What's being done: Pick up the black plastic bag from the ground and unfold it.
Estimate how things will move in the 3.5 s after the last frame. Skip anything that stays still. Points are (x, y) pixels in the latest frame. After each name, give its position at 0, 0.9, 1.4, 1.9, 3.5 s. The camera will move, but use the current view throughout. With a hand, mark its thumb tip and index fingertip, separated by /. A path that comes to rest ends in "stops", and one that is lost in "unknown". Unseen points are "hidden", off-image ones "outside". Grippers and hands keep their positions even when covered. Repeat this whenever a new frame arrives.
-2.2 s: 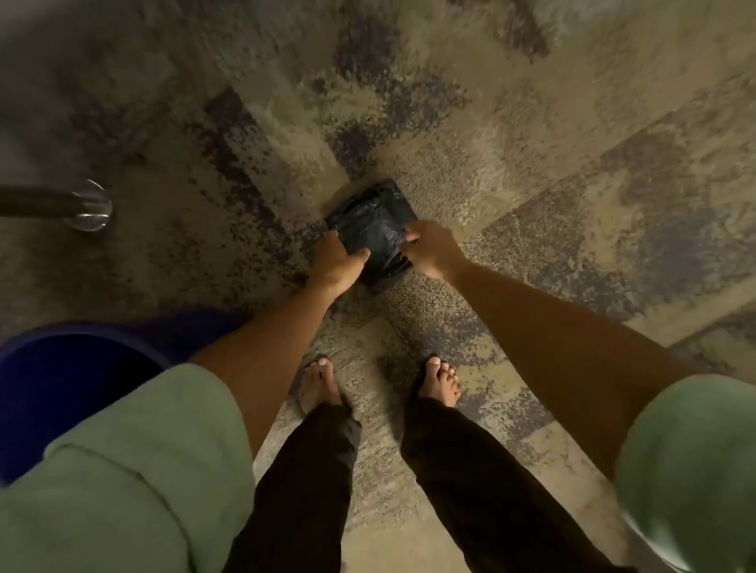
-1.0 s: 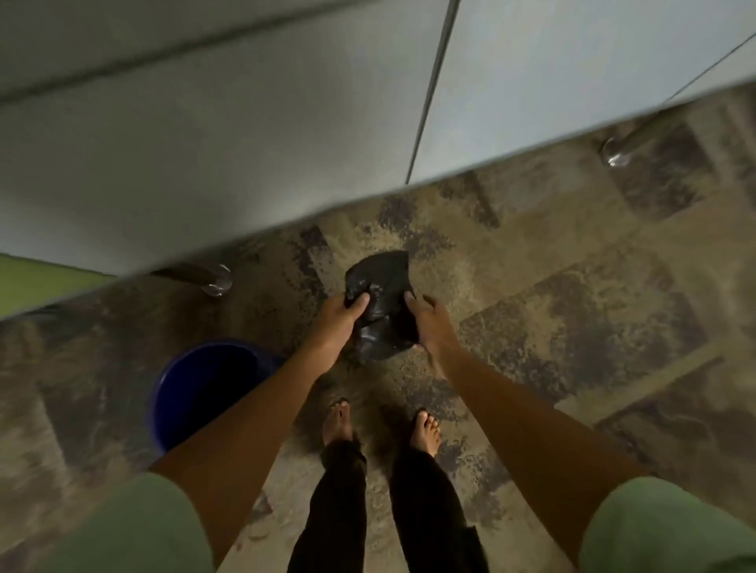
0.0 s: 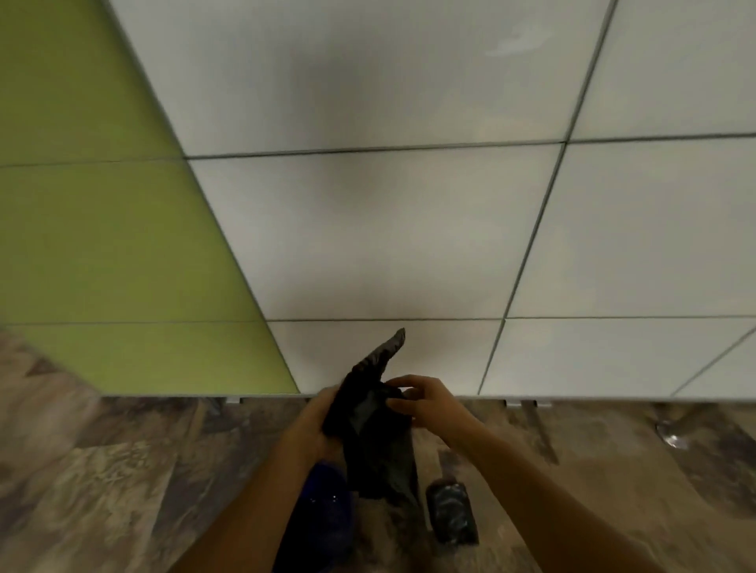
black plastic bag: (373, 425) (266, 429) (219, 424) (192, 427) (252, 419)
left hand: (346, 389)/(355, 393) (252, 473)/(255, 396) (184, 395)/(200, 389) (171, 369)/(191, 372) (142, 460)/(141, 452)
right hand: (386, 402)/(383, 385) (281, 391)/(273, 382) (262, 366)/(262, 385) (239, 380)/(236, 383) (309, 361)/(297, 361)

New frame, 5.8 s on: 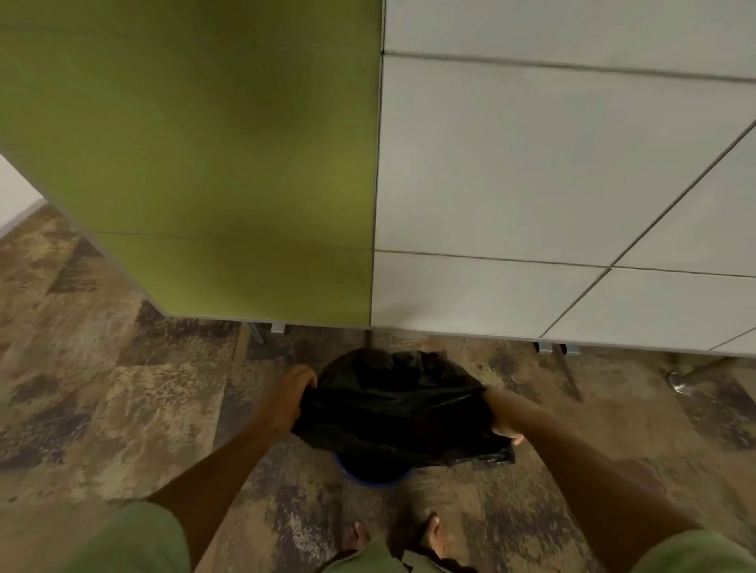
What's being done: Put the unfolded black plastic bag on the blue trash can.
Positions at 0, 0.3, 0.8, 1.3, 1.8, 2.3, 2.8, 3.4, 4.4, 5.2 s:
black plastic bag: (399, 410) (404, 420) (395, 424) (376, 418) (373, 420) (372, 416) (375, 425) (375, 433) (379, 444) (374, 454)
left hand: (302, 396)/(318, 397) (297, 405)/(315, 398) (313, 437)/(324, 401) (318, 437)/(328, 397) (326, 434)/(335, 399) (323, 424)/(333, 395) (324, 451)/(327, 452) (329, 470)/(328, 471) (342, 489)/(340, 482) (346, 509)/(341, 500)
right hand: (489, 421)/(487, 410) (484, 422)/(487, 405) (461, 433)/(460, 407) (413, 407)/(420, 398) (404, 403)/(409, 394) (402, 392)/(406, 393) (424, 425)/(423, 428) (424, 456)/(420, 446) (420, 491)/(416, 485) (408, 493)/(404, 489)

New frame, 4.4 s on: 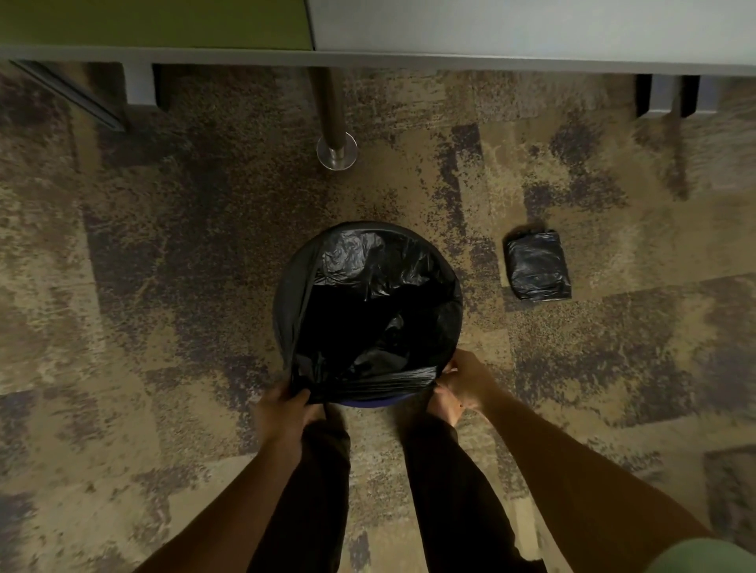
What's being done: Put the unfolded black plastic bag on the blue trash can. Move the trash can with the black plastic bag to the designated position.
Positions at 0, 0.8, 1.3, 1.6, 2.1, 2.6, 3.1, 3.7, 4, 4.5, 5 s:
black plastic bag: (369, 312) (361, 324) (359, 317) (366, 299) (367, 298) (365, 299) (365, 300) (316, 324) (51, 380) hidden outside
blue trash can: (371, 319) (371, 319) (371, 319) (371, 319) (371, 319) (371, 319) (356, 304) (225, 423) hidden hidden hidden
left hand: (308, 393)/(304, 379) (321, 418)/(312, 396) (321, 408)/(316, 398) (265, 334)/(265, 337) (265, 290)/(265, 291) (259, 310)/(270, 302) (268, 315)/(285, 317) (151, 364)/(169, 377) outside unknown
right hand: (444, 387)/(437, 376) (423, 386)/(416, 382) (435, 378)/(434, 377) (428, 378)/(429, 367) (431, 378)/(433, 363) (423, 378)/(429, 358) (452, 295)/(435, 300) (467, 293)/(448, 302) (353, 254)/(340, 266) unknown

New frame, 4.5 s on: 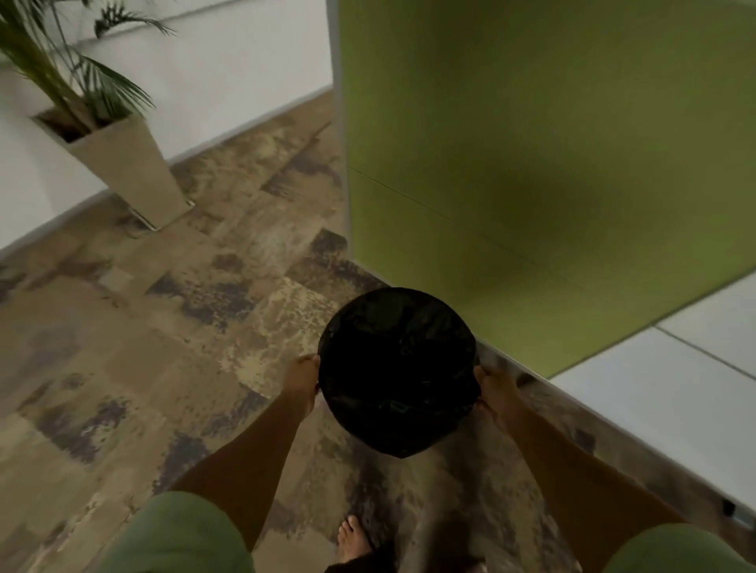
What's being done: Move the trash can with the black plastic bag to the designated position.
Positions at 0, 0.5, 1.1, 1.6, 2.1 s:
black plastic bag: (397, 370) (344, 338) (336, 340) (340, 353) (339, 359)
blue trash can: (397, 372) (328, 292) (319, 295) (323, 311) (322, 316)
left hand: (317, 364)/(323, 370) (280, 348)/(293, 345) (292, 352)/(298, 342) (299, 367)/(302, 359) (306, 366)/(305, 368)
right hand: (477, 375)/(470, 381) (406, 332)/(399, 341) (384, 339)/(380, 344) (385, 347)/(383, 352) (381, 351)/(383, 352)

